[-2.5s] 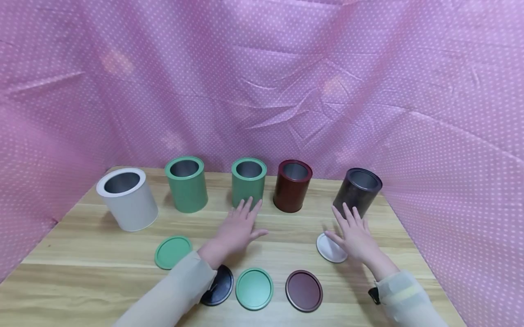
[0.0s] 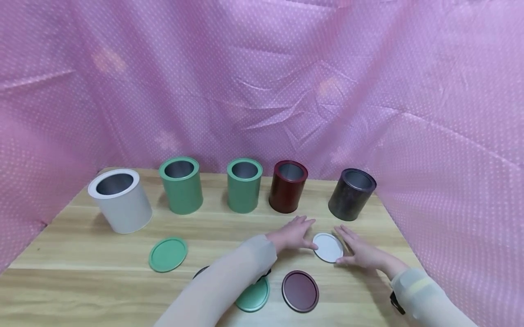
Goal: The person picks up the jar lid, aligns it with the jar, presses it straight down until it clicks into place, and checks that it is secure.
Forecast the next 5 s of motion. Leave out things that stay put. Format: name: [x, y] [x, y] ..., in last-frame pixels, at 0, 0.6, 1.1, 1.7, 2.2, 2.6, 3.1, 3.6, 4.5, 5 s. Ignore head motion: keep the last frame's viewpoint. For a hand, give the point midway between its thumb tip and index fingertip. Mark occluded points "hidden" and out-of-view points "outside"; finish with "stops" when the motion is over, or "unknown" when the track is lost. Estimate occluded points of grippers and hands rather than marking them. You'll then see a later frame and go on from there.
white round jar lid: [328, 247] [328, 247] [328, 247] [329, 248] [328, 248] [326, 247] [326, 244] [327, 241] [321, 227] [307, 221]
left hand: [313, 232] [312, 237] [312, 242] [315, 245] [316, 247] [314, 245] [314, 242] [315, 239] [309, 223] [297, 218]
right hand: [332, 244] [331, 245] [329, 248] [329, 249] [328, 249] [326, 248] [326, 246] [327, 242] [323, 229] [308, 223]

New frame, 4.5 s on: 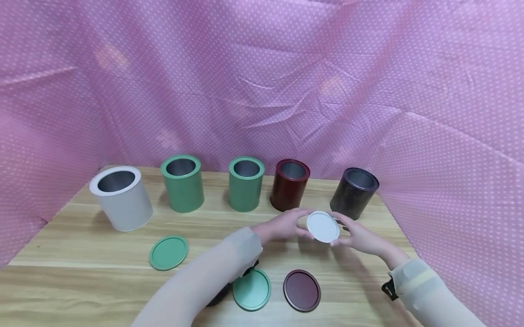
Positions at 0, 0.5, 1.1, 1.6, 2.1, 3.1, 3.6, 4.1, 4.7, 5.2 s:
white round jar lid: [323, 227] [309, 221] [282, 215] [253, 208] [215, 197] [156, 181] [129, 176] [112, 174] [105, 170] [109, 174]
left hand: [311, 222] [299, 218] [271, 212] [242, 207] [203, 199] [143, 184] [116, 179] [95, 175] [88, 172] [93, 175]
right hand: [325, 229] [310, 223] [283, 214] [256, 207] [221, 197] [166, 179] [138, 174] [121, 172] stops

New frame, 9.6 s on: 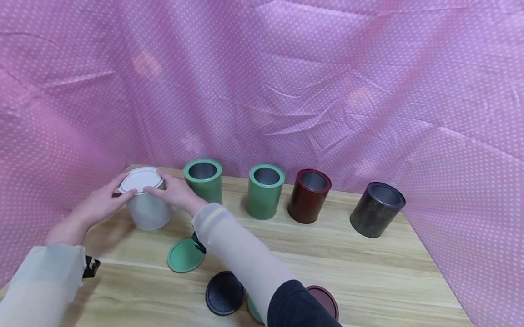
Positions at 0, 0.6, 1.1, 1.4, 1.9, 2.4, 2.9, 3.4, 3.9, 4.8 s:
left hand: [129, 180] [129, 178] [127, 179] [129, 183] [138, 193] [158, 205] [170, 226] [175, 241] [177, 245] [179, 253]
right hand: [148, 176] [146, 176] [147, 177] [147, 181] [155, 196] [170, 210] [183, 228] [189, 240] [188, 243] [188, 250]

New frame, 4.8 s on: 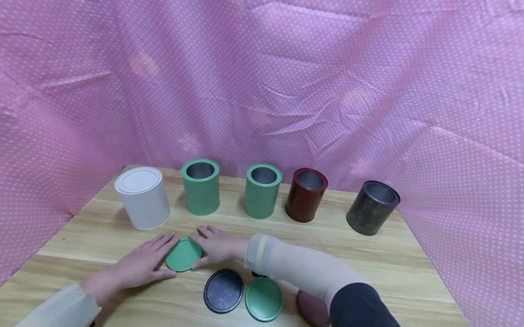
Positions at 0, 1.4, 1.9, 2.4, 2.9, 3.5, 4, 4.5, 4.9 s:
green round jar lid: [183, 254] [186, 257] [183, 249] [186, 245] [190, 238] [199, 226] [201, 214] [201, 200] [200, 191]
left hand: [176, 253] [175, 257] [173, 250] [177, 245] [178, 240] [186, 225] [187, 214] [188, 199] [187, 189]
right hand: [186, 250] [190, 253] [189, 246] [189, 242] [194, 235] [204, 223] [206, 211] [207, 197] [207, 188]

